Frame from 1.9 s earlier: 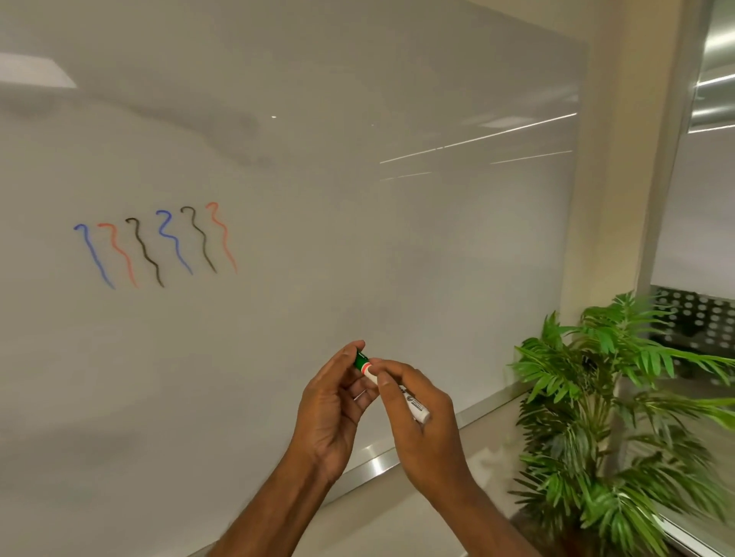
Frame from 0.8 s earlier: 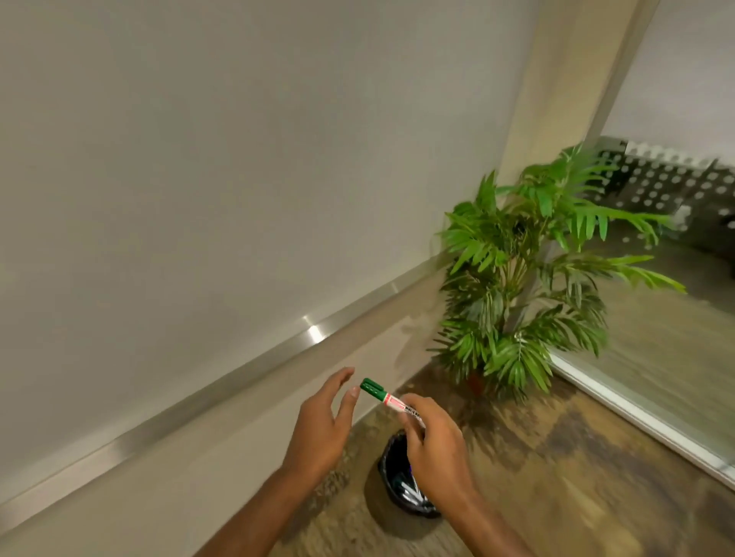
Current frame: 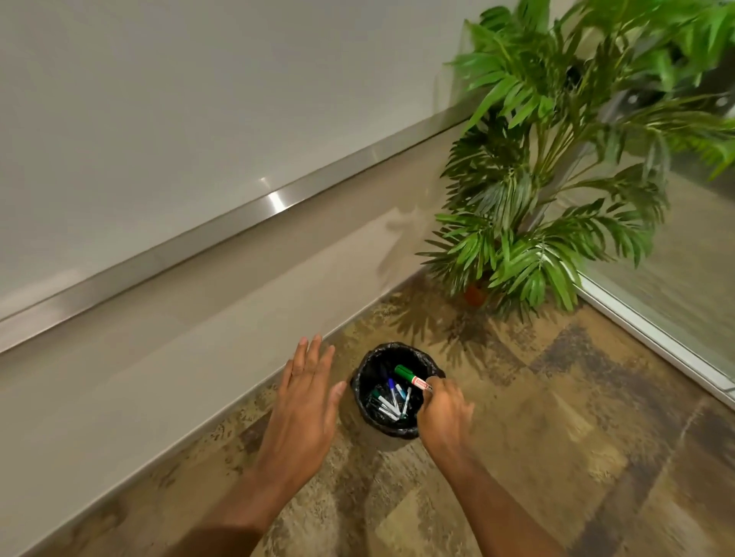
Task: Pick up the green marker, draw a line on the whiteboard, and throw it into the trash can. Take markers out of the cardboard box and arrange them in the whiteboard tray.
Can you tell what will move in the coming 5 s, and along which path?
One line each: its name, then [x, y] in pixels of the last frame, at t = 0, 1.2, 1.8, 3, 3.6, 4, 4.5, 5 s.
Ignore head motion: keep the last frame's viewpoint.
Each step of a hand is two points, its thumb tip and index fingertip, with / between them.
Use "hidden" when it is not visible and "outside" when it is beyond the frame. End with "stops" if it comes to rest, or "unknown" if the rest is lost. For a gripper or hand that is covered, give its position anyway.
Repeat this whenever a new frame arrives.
left hand: [340, 383]/[329, 346] [244, 388]/[178, 277] unknown
right hand: [432, 395]/[426, 386] [285, 348]/[307, 268] unknown

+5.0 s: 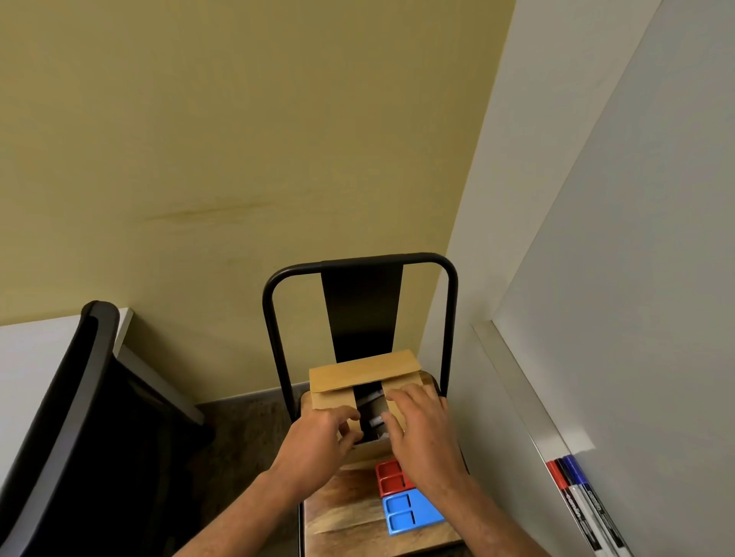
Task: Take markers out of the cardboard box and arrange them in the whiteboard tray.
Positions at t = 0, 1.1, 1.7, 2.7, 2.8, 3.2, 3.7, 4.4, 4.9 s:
cardboard box: [367, 405] [365, 408] [371, 403] [366, 405] [367, 405] [367, 416] [368, 420] stops
left hand: [363, 427]/[364, 404] [362, 390]/[350, 355] [336, 396]/[351, 356] [329, 421]/[317, 379] [335, 415]/[325, 375] [343, 418]/[329, 375] [341, 418]/[324, 369] [322, 408]/[321, 369] [326, 407]/[323, 369]
right hand: [383, 411]/[382, 389] [363, 388]/[376, 348] [405, 374]/[400, 344] [424, 382]/[425, 363] [409, 384]/[407, 364] [385, 423]/[367, 385] [385, 431]/[361, 386] [371, 425]/[372, 399] [365, 425]/[371, 403]

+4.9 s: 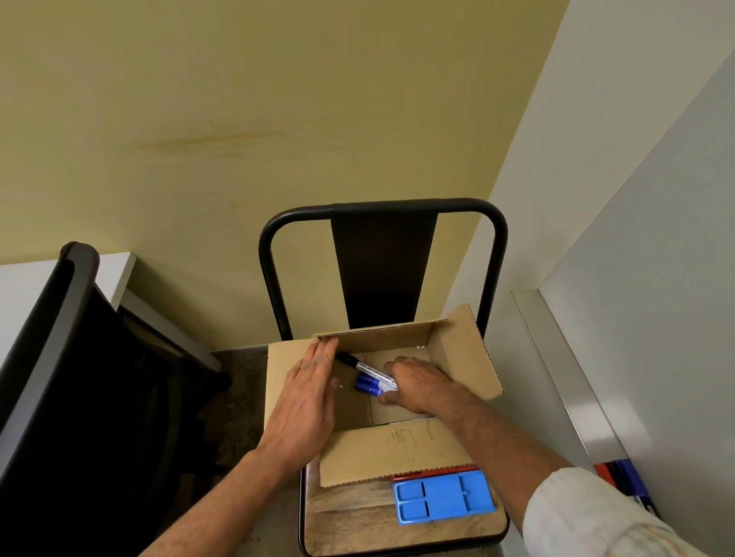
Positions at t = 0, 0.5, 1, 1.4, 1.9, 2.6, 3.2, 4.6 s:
cardboard box: [381, 400] [382, 396] [382, 400] [381, 400] [377, 381] stops
bunch of black and blue markers: [379, 381] [382, 388] [380, 386] [379, 385] [375, 367] [375, 429] outside outside
left hand: [333, 381]/[331, 336] [338, 379]/[335, 335] [336, 379]/[333, 335] [338, 379]/[336, 337] [353, 367]/[350, 334] [379, 379]/[377, 391] outside outside
right hand: [378, 399]/[387, 374] [386, 382]/[395, 368] [376, 402]/[385, 374] [377, 396]/[383, 381] [366, 376]/[367, 368] [355, 427]/[363, 418] outside outside

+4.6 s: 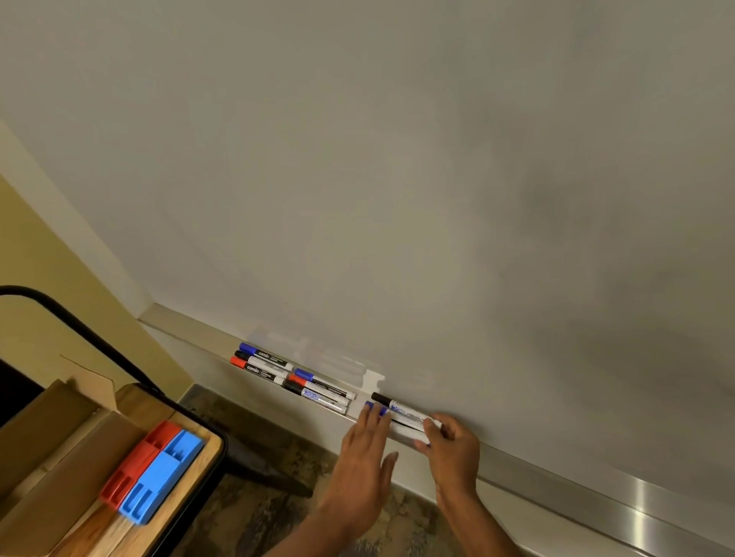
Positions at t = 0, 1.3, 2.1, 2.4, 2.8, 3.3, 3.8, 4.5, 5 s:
bunch of black and blue markers: [404, 420] [390, 420] stops
left hand: [397, 448]/[387, 405] [406, 455]/[386, 410] [397, 448]/[375, 403] [322, 432]/[292, 391] [106, 473]/[71, 438] outside [15, 505]/outside [22, 501]/outside [21, 502]/outside
right hand: [426, 424]/[423, 421] [414, 444]/[416, 419] [406, 440]/[409, 422] [345, 421]/[345, 403] [152, 447]/[157, 418] outside [63, 470]/[46, 469] [79, 485]/[73, 483] [79, 485]/[69, 483]

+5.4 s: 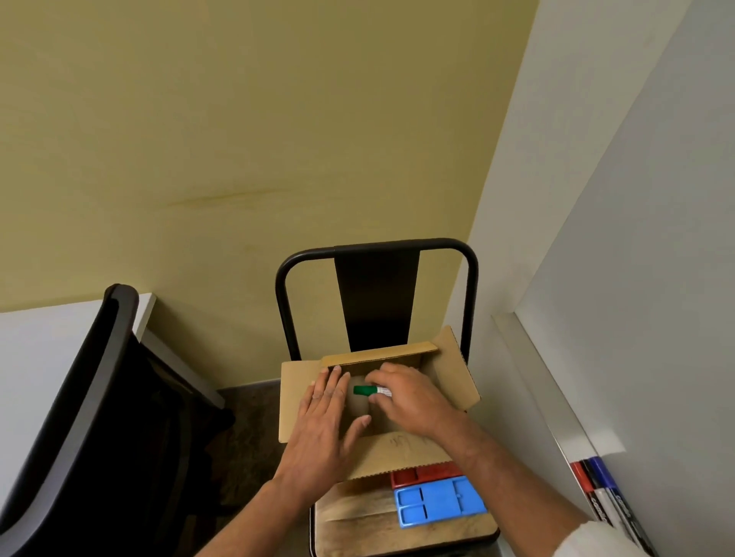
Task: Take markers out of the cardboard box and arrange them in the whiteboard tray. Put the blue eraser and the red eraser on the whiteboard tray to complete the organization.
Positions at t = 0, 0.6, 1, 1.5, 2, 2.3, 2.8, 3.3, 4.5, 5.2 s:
green-capped marker: [385, 392] [452, 458] outside outside outside outside outside outside stops
blue eraser: [440, 501] [440, 501] [440, 501] [440, 501] [440, 501] [440, 501] [440, 501] [440, 501] [436, 513] [442, 541]
left hand: [368, 416]/[347, 368] [419, 457]/[414, 390] outside outside outside outside outside outside [396, 544]/[413, 525] [417, 553]/[428, 537]
right hand: [370, 393]/[363, 375] [439, 466]/[431, 426] outside outside outside outside outside outside [449, 539]/[459, 488] outside/[457, 512]

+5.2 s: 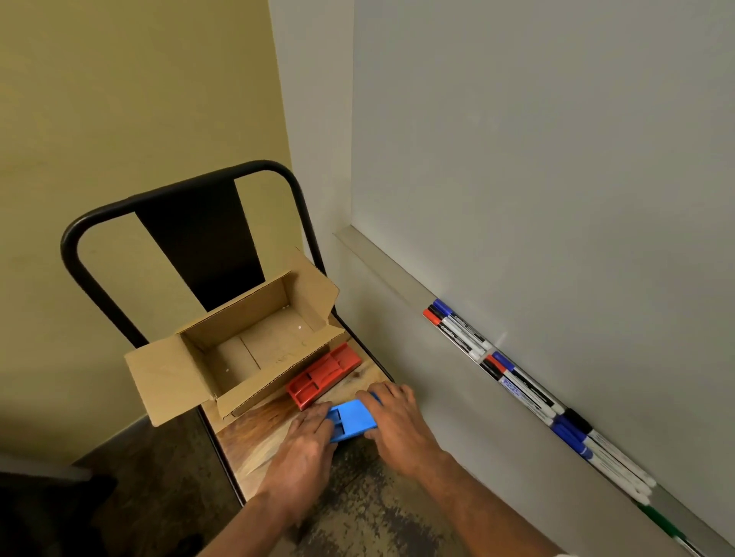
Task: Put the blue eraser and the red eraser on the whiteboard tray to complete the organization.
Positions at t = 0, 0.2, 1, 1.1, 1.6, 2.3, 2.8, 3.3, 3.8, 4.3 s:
blue eraser: [354, 418] [384, 421] outside outside outside outside outside outside hidden hidden
left hand: [336, 437]/[341, 421] [364, 448]/[368, 434] outside outside outside outside outside outside [473, 468]/[439, 408] [345, 410]/[319, 376]
right hand: [365, 428]/[356, 390] [393, 434]/[390, 391] outside outside outside outside outside outside [530, 481]/[530, 437] [383, 399]/[384, 371]

